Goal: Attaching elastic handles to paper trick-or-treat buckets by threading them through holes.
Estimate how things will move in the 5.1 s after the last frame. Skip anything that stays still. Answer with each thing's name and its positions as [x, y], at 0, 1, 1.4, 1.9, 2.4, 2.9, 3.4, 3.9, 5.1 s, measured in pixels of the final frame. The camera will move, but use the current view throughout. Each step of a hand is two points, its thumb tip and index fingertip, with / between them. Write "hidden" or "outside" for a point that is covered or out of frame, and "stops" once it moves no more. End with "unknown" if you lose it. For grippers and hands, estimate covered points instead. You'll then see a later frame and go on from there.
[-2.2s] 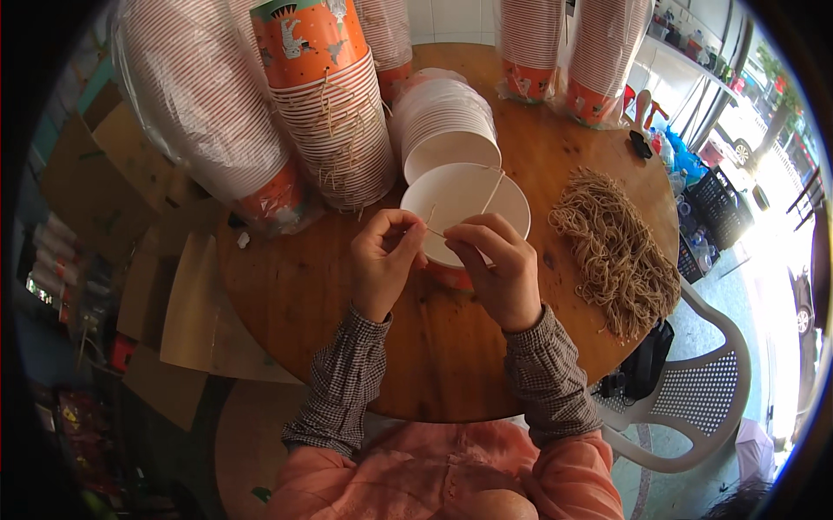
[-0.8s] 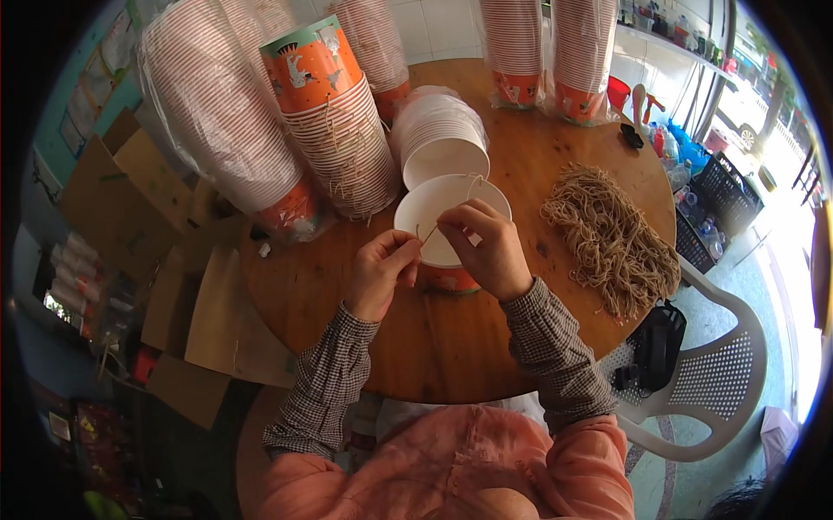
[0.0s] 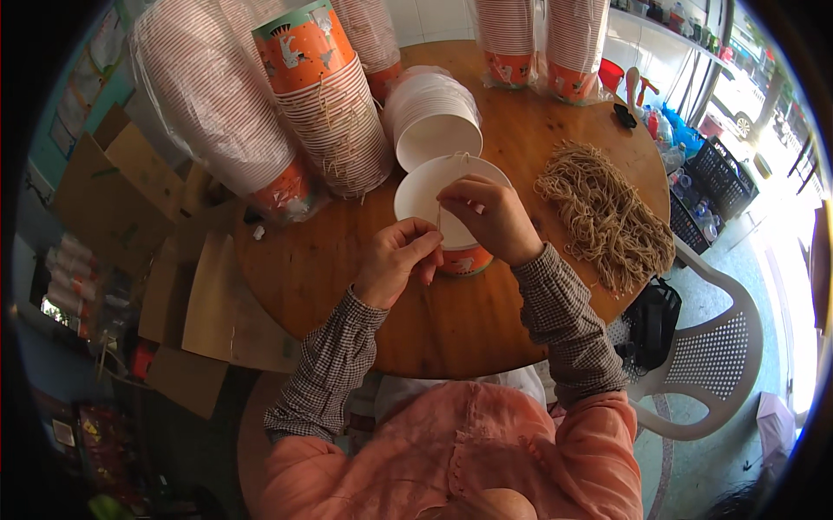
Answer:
tan elastic cord: [440, 212] [444, 219] [445, 222] [454, 202] [449, 206] [442, 211] [445, 190] [455, 195] [451, 201]
left hand: [437, 230]/[441, 236] [433, 226]/[444, 222] [442, 232]/[448, 230] [429, 226]/[432, 230] [435, 234]/[443, 237] [421, 218]/[433, 224] [432, 232]/[443, 232] [429, 226]/[434, 225] [416, 228]/[438, 227]
right hand: [452, 203]/[449, 198] [446, 214]/[447, 208] [451, 209]/[448, 202] [460, 215]/[459, 208] [462, 192]/[460, 190] [459, 251]/[455, 243] [445, 224]/[442, 213] [451, 228]/[447, 218] [448, 240]/[444, 220]

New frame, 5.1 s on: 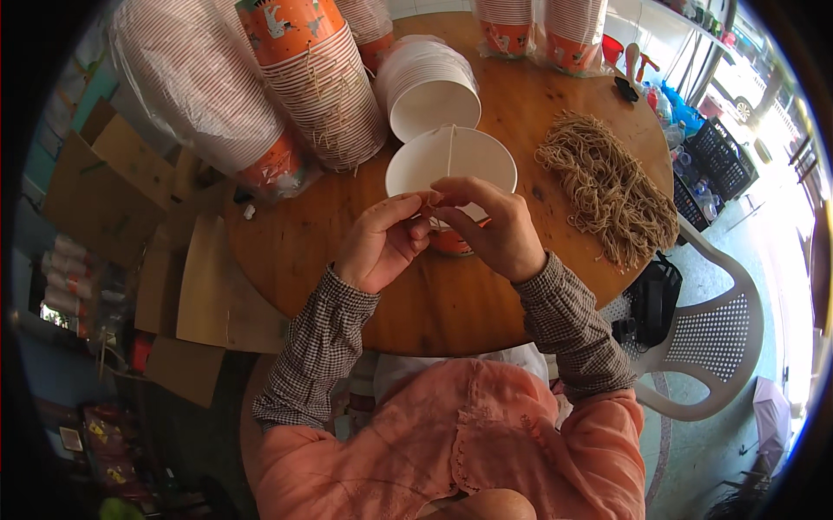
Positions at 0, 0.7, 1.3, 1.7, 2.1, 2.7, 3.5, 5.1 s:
orange paper bucket: [450, 185] [448, 187] [451, 182] [450, 183] [451, 210] [450, 198] [452, 181] [288, 19]
tan elastic cord: [449, 166] [447, 188] [448, 181] [446, 180] [448, 201] [501, 162] [476, 122] hidden
left hand: [411, 197]/[435, 196] [433, 217]/[435, 216] [440, 228]/[438, 228] [445, 195]/[441, 192] [447, 200]/[443, 201] [450, 243]/[444, 242] [462, 208]/[455, 195] [260, 4]/outside
right hand: [447, 209]/[442, 188] [462, 195]/[460, 184] [455, 177]/[459, 171] [447, 183]/[447, 175] [457, 180]/[447, 159] [511, 131]/[510, 118] [513, 252]/[505, 230] [531, 255]/[526, 246]

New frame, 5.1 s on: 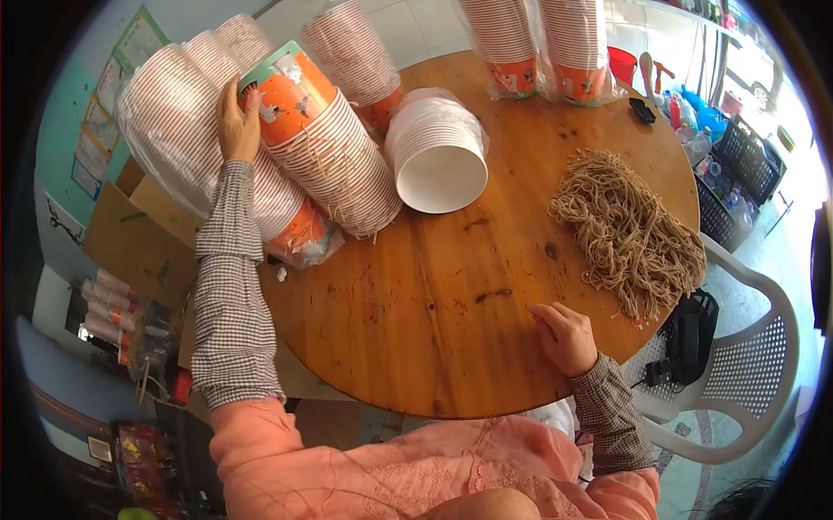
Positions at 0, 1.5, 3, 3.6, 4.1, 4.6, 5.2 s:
orange paper bucket: [289, 95] [271, 158] stops
orange paper bucket: [441, 177] [453, 173] [444, 208] [437, 210] stops
tan elastic cord: hidden hidden hidden [548, 257] [528, 234] [551, 249] [543, 253]
left hand: [256, 86]/[236, 71] [422, 197]/[415, 200] [404, 230]/[383, 210] [493, 262]/[495, 253] [449, 250]/[458, 258] [465, 260]/[471, 268] [476, 265]/[479, 267]
right hand: [542, 319]/[536, 310] [488, 181]/[499, 181] [555, 219]/[560, 221] [495, 256]/[495, 255] [601, 218]/[597, 203] [488, 258]/[489, 257] [473, 271]/[471, 259]

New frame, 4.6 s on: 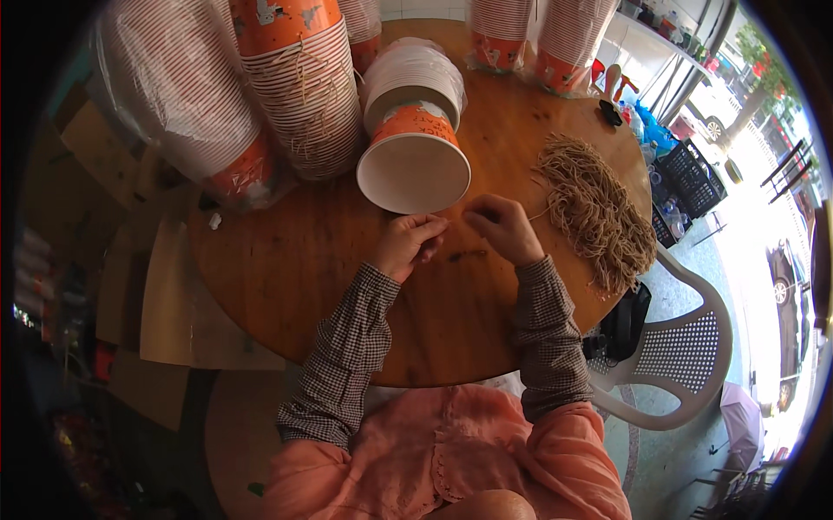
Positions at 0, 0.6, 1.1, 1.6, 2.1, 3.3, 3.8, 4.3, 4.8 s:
orange paper bucket: [414, 161] [414, 161] [414, 161] [414, 161] [414, 161] [404, 162] [405, 164] [403, 164] [393, 159]
tan elastic cord: [534, 216] [524, 219] [528, 217] [527, 218] [524, 219] [515, 203] stops
left hand: [441, 217]/[445, 226] [451, 224]/[451, 226] [427, 195]/[438, 226] [441, 212]/[442, 222] [447, 219]/[440, 215] [437, 209]/[428, 191] [439, 210]/[429, 188] [437, 210]/[428, 190] [421, 194]/[434, 203]
right hand: [468, 217]/[466, 216] [452, 229]/[447, 217] [461, 220]/[457, 217] [459, 220]/[458, 216] [463, 218]/[465, 215] [452, 200]/[446, 199] [451, 203]/[448, 199] [457, 197]/[452, 198] [446, 211]/[445, 210]

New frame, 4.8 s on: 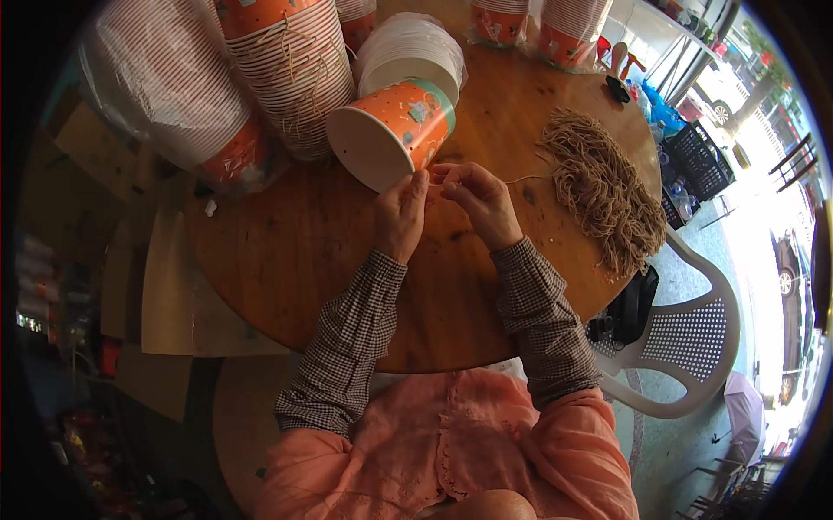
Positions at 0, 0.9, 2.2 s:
left hand: [422, 169]/[436, 179] [437, 183]/[433, 184] [434, 183]/[428, 165]
right hand: [449, 187]/[448, 186] [446, 187]/[448, 185] [438, 170]/[440, 168]

